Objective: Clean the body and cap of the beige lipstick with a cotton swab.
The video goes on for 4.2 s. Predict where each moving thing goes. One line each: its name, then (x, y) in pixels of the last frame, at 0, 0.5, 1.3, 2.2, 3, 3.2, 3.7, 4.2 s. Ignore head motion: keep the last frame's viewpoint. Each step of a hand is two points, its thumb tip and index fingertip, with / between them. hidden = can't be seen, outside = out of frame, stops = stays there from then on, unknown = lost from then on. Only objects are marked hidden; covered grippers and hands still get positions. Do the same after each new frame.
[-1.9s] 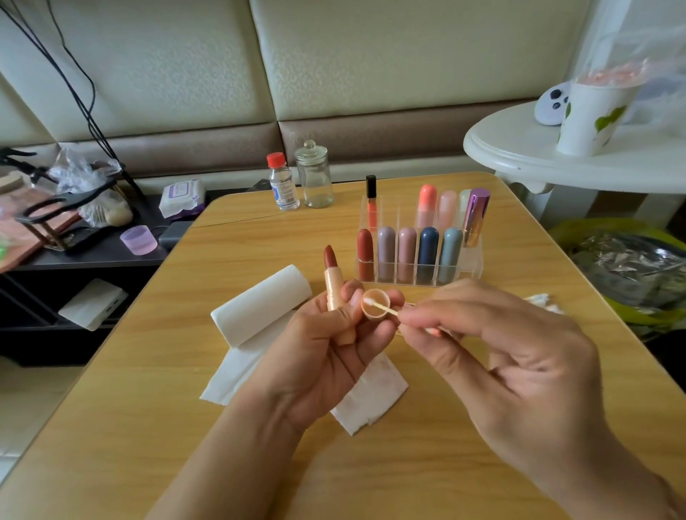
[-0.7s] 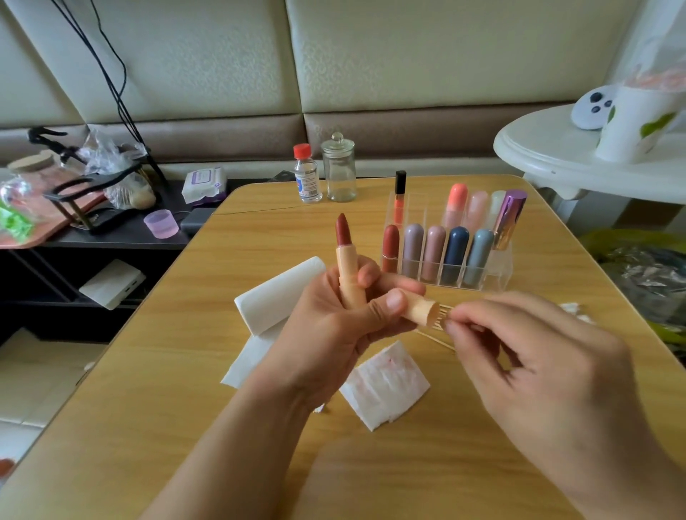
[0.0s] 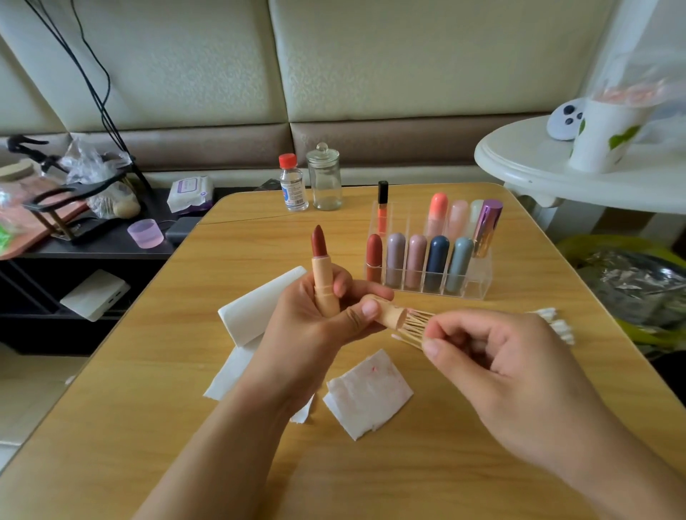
beige lipstick: (325, 282) (321, 280) (343, 290) (327, 284) (304, 279) (308, 276) (311, 277) (326, 281)
beige lipstick cap: (384, 312) (380, 310) (399, 323) (384, 315) (340, 291) (362, 299) (376, 302) (387, 308)
wooden cotton swab: (418, 335) (420, 331) (424, 336) (425, 333) (404, 340) (418, 331) (418, 323) (438, 309)
left hand: (377, 306)/(344, 298) (376, 303)/(339, 293) (393, 323)/(360, 307) (375, 318)/(346, 298) (356, 288)/(346, 266) (361, 292)/(346, 273) (363, 305)/(333, 291) (377, 309)/(344, 297)
right hand: (421, 343)/(419, 363) (423, 339)/(422, 354) (418, 340)/(416, 359) (430, 336)/(425, 355) (433, 348)/(426, 331) (441, 338)/(437, 321) (438, 323)/(427, 325) (459, 305)/(449, 314)

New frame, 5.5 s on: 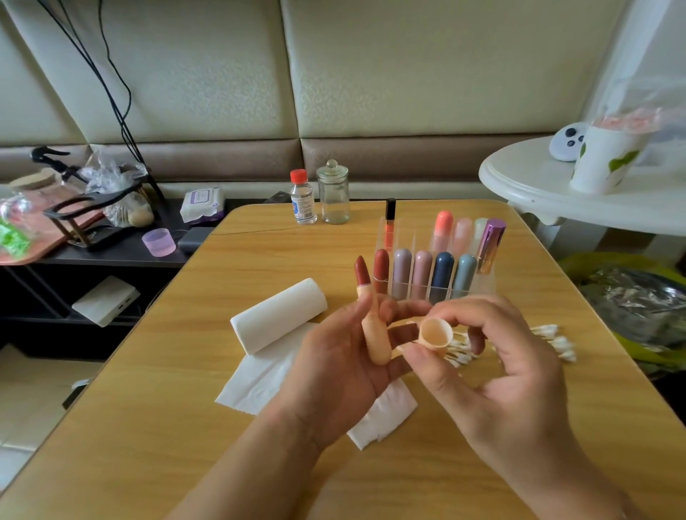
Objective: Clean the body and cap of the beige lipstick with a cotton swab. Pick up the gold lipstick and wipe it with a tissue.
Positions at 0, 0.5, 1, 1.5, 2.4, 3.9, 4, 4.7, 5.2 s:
beige lipstick: (371, 316) (394, 309) (404, 311) (406, 310) (384, 295) (418, 312) (450, 295) (478, 288) (474, 292)
beige lipstick cap: (435, 333) (465, 329) (479, 328) (486, 328) (485, 317) (463, 303) (498, 286) (488, 263) (483, 267)
left hand: (381, 289)/(410, 323) (387, 297)/(429, 271) (406, 302)/(412, 299) (401, 303)/(396, 298) (398, 289)/(415, 281) (417, 317)/(415, 272) (404, 305)/(402, 278) (400, 350)/(399, 351) (426, 348)/(394, 355)
right hand: (412, 344)/(424, 326) (415, 332)/(417, 334) (406, 335)/(426, 328) (406, 335)/(438, 332) (467, 311)/(435, 329) (455, 313)/(453, 283) (482, 293)/(497, 256) (482, 275)/(490, 258) (493, 242)/(510, 225)

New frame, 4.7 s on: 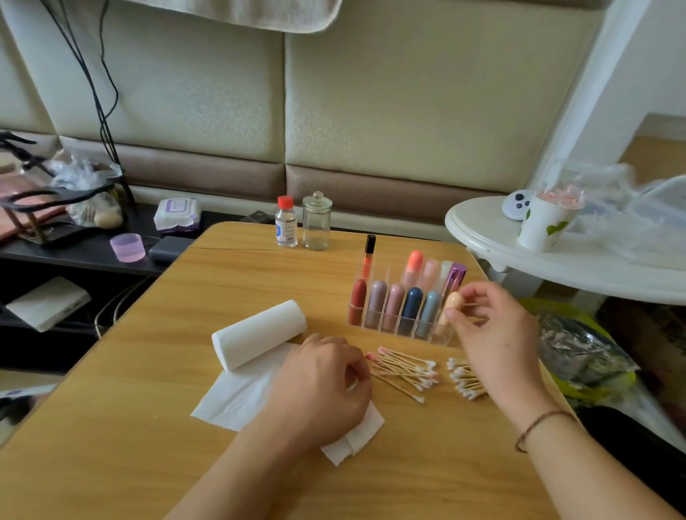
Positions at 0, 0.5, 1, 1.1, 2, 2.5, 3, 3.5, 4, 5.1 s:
gold lipstick: (448, 293) (448, 292) (472, 266) (462, 270) (387, 331) (326, 309) (286, 290) (322, 300) (348, 297) (343, 314)
purple lipstick cap: (456, 277) (455, 276) (495, 235) (493, 234) (434, 291) (398, 333) (340, 351) hidden hidden (342, 343)
left hand: (373, 374)/(372, 375) (397, 372)/(368, 378) (389, 342)/(377, 347) (396, 337)/(385, 330) (399, 337)/(378, 376) (317, 291)/(344, 306) (287, 283)/(307, 285) (323, 289)/(350, 298) (348, 298)/(374, 295) (319, 284)/(341, 273)
right hand: (446, 311)/(454, 297) (456, 284)/(470, 270) (488, 237)/(490, 228) (485, 241)/(480, 235) (436, 294)/(409, 289) (380, 339)/(396, 330) (326, 343)/(335, 332) (334, 350)/(343, 312) (366, 330)/(354, 325) (373, 341)/(349, 348)

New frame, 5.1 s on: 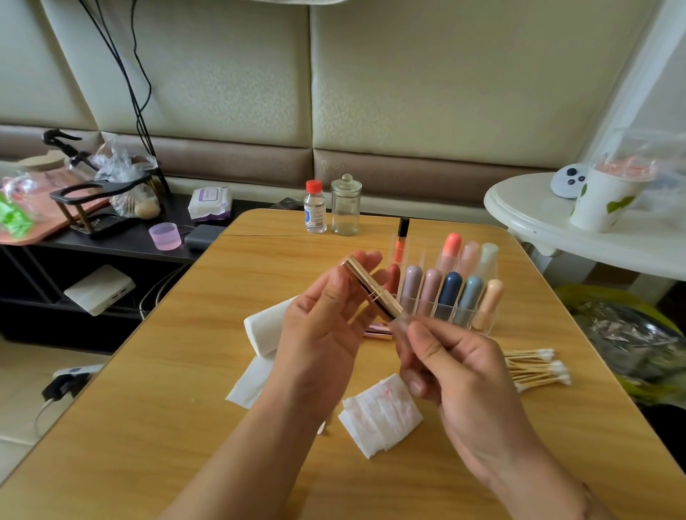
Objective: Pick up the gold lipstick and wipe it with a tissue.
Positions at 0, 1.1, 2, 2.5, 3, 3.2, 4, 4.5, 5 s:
gold lipstick: (381, 298) (380, 314) (443, 280) (397, 295) (400, 299) (395, 301) (385, 302) stops
folded stained tissue: (381, 415) (381, 415) (390, 417) (380, 308) (398, 301) (393, 308) (385, 306) stops
left hand: (352, 266)/(375, 255) (354, 281)/(381, 280) (418, 396)/(365, 379) (382, 278)/(377, 291) (392, 300)/(411, 294) (388, 301)/(413, 297) (380, 296)/(406, 296) (375, 297)/(405, 294) (380, 297)/(405, 287)
right hand: (411, 328)/(384, 335) (421, 316)/(398, 383) (477, 304)/(439, 339) (420, 332)/(399, 344) (405, 334)/(408, 347) (404, 335)/(402, 352) (416, 318)/(407, 379) (406, 340)/(387, 362) (414, 327)/(410, 395)

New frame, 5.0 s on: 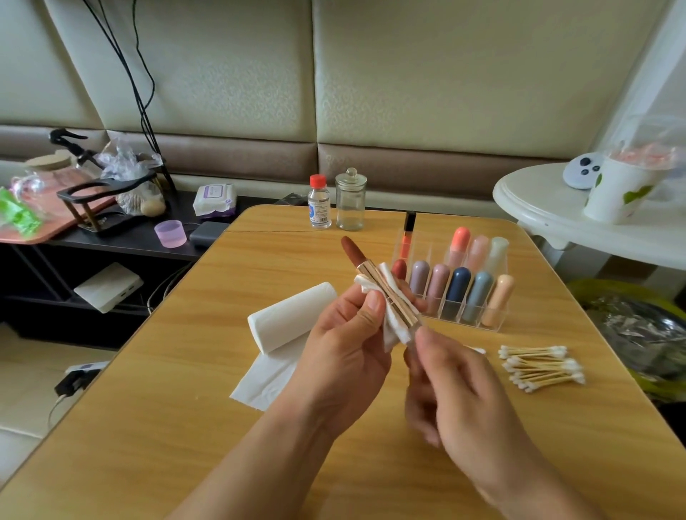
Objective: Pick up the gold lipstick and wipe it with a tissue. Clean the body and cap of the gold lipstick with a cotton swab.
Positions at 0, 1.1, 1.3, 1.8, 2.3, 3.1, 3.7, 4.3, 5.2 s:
gold lipstick: (391, 295) (432, 282) (433, 282) (382, 284) (383, 295) (383, 295) (412, 302) (433, 316) (437, 324)
folded stained tissue: (387, 303) (410, 374) (425, 403) (414, 410) stops
wooden cotton swab: hidden hidden hidden hidden hidden hidden (533, 318) (451, 317) (462, 311)
left hand: (385, 293)/(411, 283) (400, 357)/(413, 363) (408, 384)/(426, 393) (398, 299)/(420, 299) (389, 302)/(406, 319) (389, 302)/(408, 316) (420, 318)/(417, 314) (436, 328)/(441, 321) (450, 349)/(447, 334)
right hand: (420, 324)/(417, 395) (468, 298)/(460, 367) (472, 304)/(453, 375) (434, 330)/(427, 350) (519, 345)/(508, 337) (520, 354)/(518, 355) (524, 314)/(517, 327) (461, 320)/(451, 311) (476, 316)/(466, 309)

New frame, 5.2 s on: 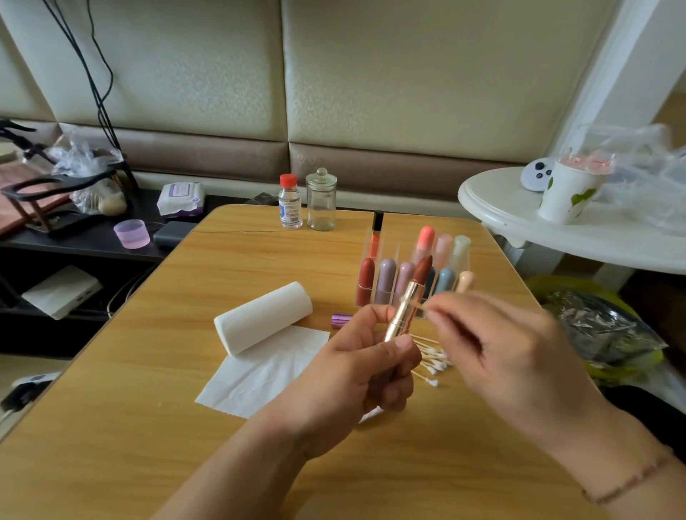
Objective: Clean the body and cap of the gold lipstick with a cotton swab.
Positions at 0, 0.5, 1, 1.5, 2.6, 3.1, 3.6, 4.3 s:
gold lipstick: (401, 319) (408, 319) (408, 323) (414, 323) (406, 325) (407, 328) (408, 331) (417, 333)
wooden cotton swab: (424, 307) (420, 328) (430, 315) (448, 314) (427, 332) (437, 320) (426, 339) (443, 342)
left hand: (412, 344)/(410, 329) (408, 338)/(416, 342) (403, 336)/(422, 343) (412, 346)/(431, 351) (401, 334)/(419, 345) (416, 355)/(409, 334) (404, 333)/(419, 345) (423, 358)/(436, 363)
right hand: (437, 311)/(428, 305) (437, 321)/(429, 315) (443, 323)/(436, 316) (447, 328)/(440, 319) (442, 330)/(437, 321) (444, 329)/(437, 321) (443, 336)/(439, 325) (453, 338)/(449, 332)

